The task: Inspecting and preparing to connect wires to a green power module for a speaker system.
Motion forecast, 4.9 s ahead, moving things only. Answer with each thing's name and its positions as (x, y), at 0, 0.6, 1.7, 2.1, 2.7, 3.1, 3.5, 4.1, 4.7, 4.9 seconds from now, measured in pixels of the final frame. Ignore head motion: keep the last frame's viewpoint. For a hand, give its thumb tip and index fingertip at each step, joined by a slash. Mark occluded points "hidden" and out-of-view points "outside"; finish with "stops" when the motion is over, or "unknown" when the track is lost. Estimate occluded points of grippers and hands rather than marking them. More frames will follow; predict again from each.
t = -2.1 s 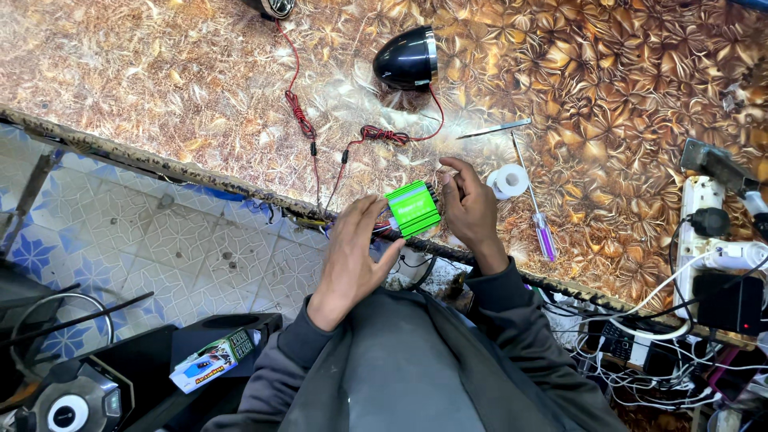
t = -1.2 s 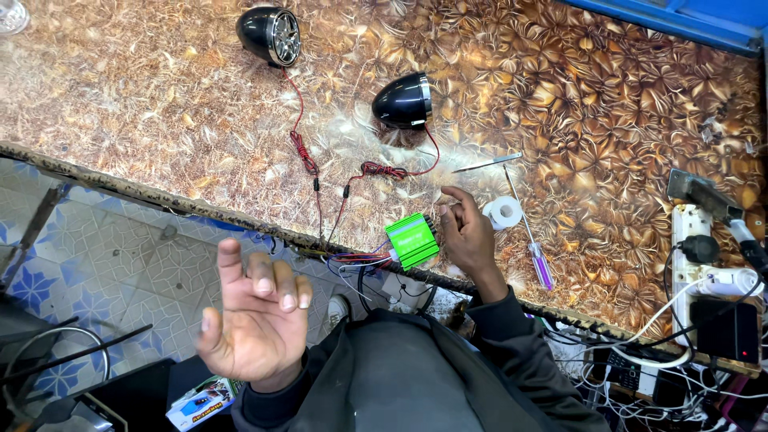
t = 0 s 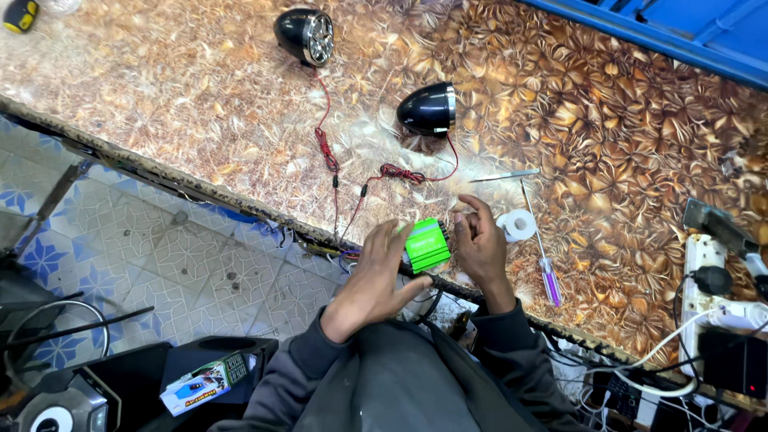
right hand: (462, 217)/(461, 198) (456, 231)/(442, 214) (469, 222)/(456, 206) (456, 215)/(446, 212) (456, 214)/(445, 212) (457, 213)/(445, 213) (455, 213)/(445, 213) (456, 213)/(446, 210) (443, 220)/(441, 215) (442, 219)/(441, 216)

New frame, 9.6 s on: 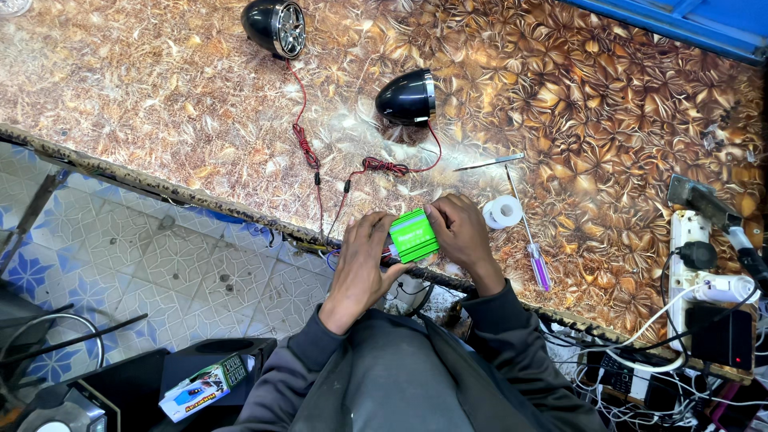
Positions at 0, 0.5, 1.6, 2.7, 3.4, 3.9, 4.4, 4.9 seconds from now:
left hand: (413, 266)/(395, 217) (413, 265)/(395, 216) (277, 231)/(277, 215) (269, 239)/(283, 220) (271, 237)/(284, 219) (273, 235)/(285, 218) stops
right hand: (425, 208)/(432, 217) (426, 205)/(426, 202) (454, 196)/(452, 179) (450, 199)/(450, 181) (476, 224)/(452, 216) (447, 249)/(450, 219) (442, 242)/(453, 213) (407, 258)/(425, 217)

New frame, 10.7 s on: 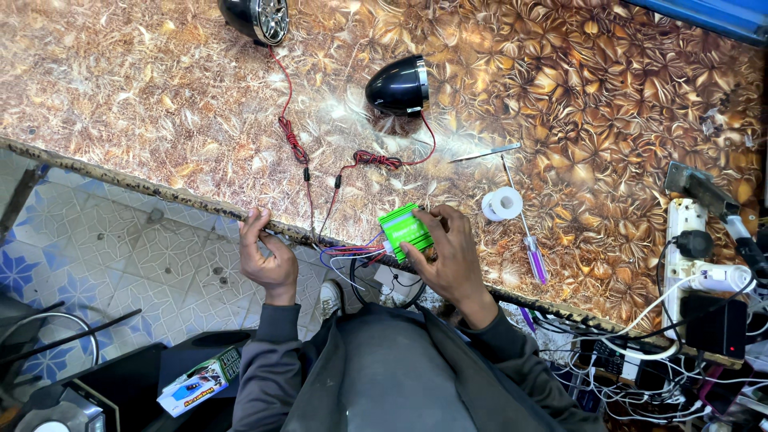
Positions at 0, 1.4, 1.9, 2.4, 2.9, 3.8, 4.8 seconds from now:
bundle of thin multicolored wires: (344, 254) (344, 254) (344, 254) (344, 254) (344, 254) (345, 262) (321, 266)
left hand: (261, 230)/(269, 216) (261, 230)/(270, 216) (261, 232)/(270, 218) (263, 232)/(272, 218) (262, 235)/(270, 218) (352, 273)/(352, 260) (307, 276)/(312, 267)

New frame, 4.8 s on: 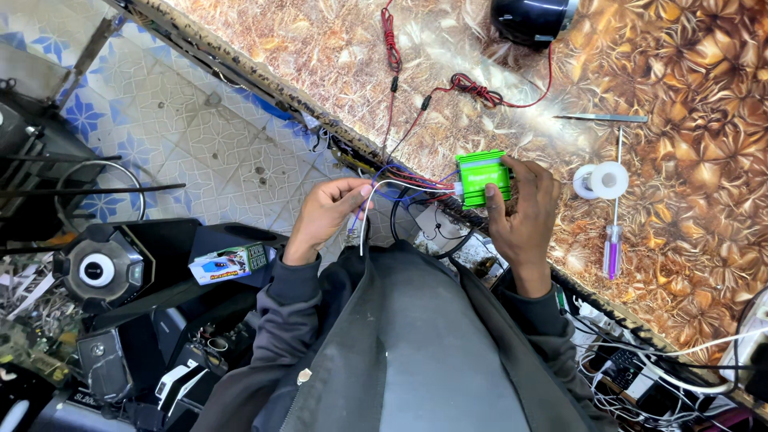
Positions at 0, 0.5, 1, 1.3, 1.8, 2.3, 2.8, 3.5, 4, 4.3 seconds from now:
bundle of thin multicolored wires: (384, 182) (392, 194) (388, 176) (391, 176) (381, 172) (382, 169) (394, 178) (406, 182) stops
left hand: (368, 188)/(374, 182) (384, 219)/(376, 169) (346, 216)/(376, 197) (365, 224)/(388, 192) (336, 180)/(358, 158) (330, 167)/(352, 148) (384, 193)/(383, 160) (385, 192)/(393, 164) (383, 186)/(385, 180) (384, 187)/(386, 182)
right hand: (492, 187)/(505, 156) (495, 186)/(508, 153) (496, 187)/(508, 154) (495, 185)/(509, 153) (496, 186)/(508, 154) (496, 186)/(510, 154) (494, 185)/(507, 153) (496, 184)/(519, 148) (498, 185)/(505, 155) (499, 186)/(505, 155)

